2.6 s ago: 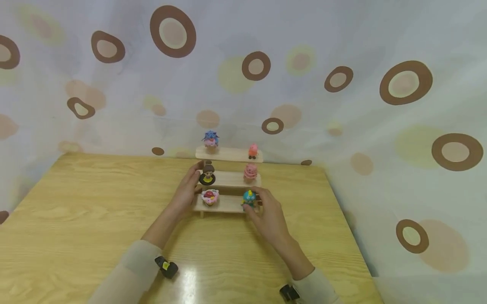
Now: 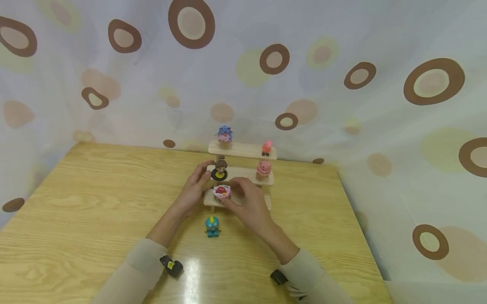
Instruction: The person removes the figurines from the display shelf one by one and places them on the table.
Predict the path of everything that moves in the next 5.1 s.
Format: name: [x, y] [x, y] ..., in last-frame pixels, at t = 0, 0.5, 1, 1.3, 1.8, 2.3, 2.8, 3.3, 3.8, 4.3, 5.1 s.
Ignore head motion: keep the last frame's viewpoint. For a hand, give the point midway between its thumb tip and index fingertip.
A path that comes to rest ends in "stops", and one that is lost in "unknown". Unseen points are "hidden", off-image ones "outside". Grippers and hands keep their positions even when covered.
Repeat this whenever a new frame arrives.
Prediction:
pink and white figurine with red top: [221, 193] [222, 192] [228, 201] [232, 215] [234, 227] stops
round pale pink pig figurine: [263, 170] [263, 170] [263, 170] [263, 170] [263, 170] [263, 170] [263, 170] [264, 169] [264, 175] [261, 204] [254, 226]
right hand: [231, 190] [227, 190] [234, 200] [238, 214] [239, 227] [240, 224] [274, 172] [267, 169] [266, 175] [263, 203] [256, 225]

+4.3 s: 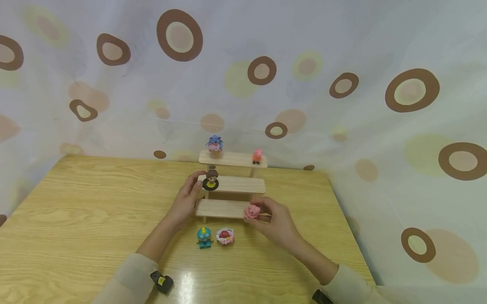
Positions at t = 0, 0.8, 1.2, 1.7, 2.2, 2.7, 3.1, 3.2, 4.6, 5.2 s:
round pale pink pig figurine: [253, 212] [246, 234] stops
brown-haired doll figurine on black base: [211, 179] [211, 179] [211, 179] [211, 179] [211, 180] [210, 178] [212, 179] [215, 179] [267, 227] [264, 236]
right hand: [254, 210] [248, 233] [247, 229] [237, 202] [223, 178] [217, 173] [219, 174] [221, 174] [271, 219] [266, 229]

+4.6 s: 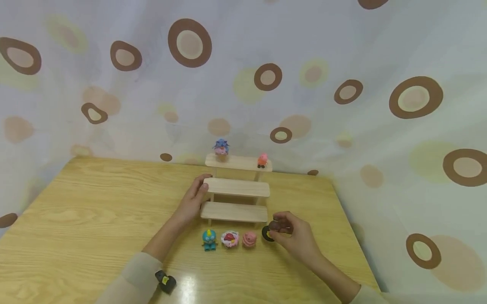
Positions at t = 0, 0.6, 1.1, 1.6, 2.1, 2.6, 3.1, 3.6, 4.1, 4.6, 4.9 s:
brown-haired doll figurine on black base: [272, 230] [268, 238] stops
small Peppa Pig figurine in red dress: [263, 160] [263, 160] [263, 160] [263, 160] [263, 159] [266, 162] [280, 186] [290, 222] [288, 237] stops
right hand: [275, 222] [270, 232] [281, 208] [277, 168] [267, 159] [271, 164] [283, 186] [293, 220] [292, 236] stops

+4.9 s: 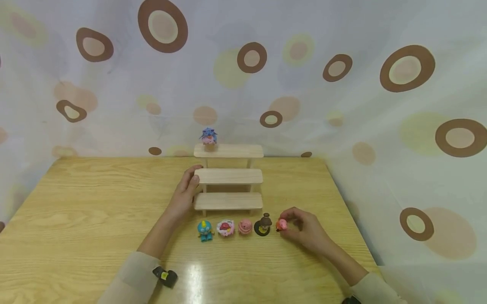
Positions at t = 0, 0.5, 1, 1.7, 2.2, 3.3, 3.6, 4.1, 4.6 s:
blue and pink Stitch figurine: [208, 137] [208, 137] [208, 137] [208, 137] [208, 139] [260, 160] [285, 180] [301, 210] [299, 220]
right hand: [284, 223] [293, 198] [273, 155] [222, 136] [212, 139] [260, 160] [283, 180] [300, 207] [296, 217]

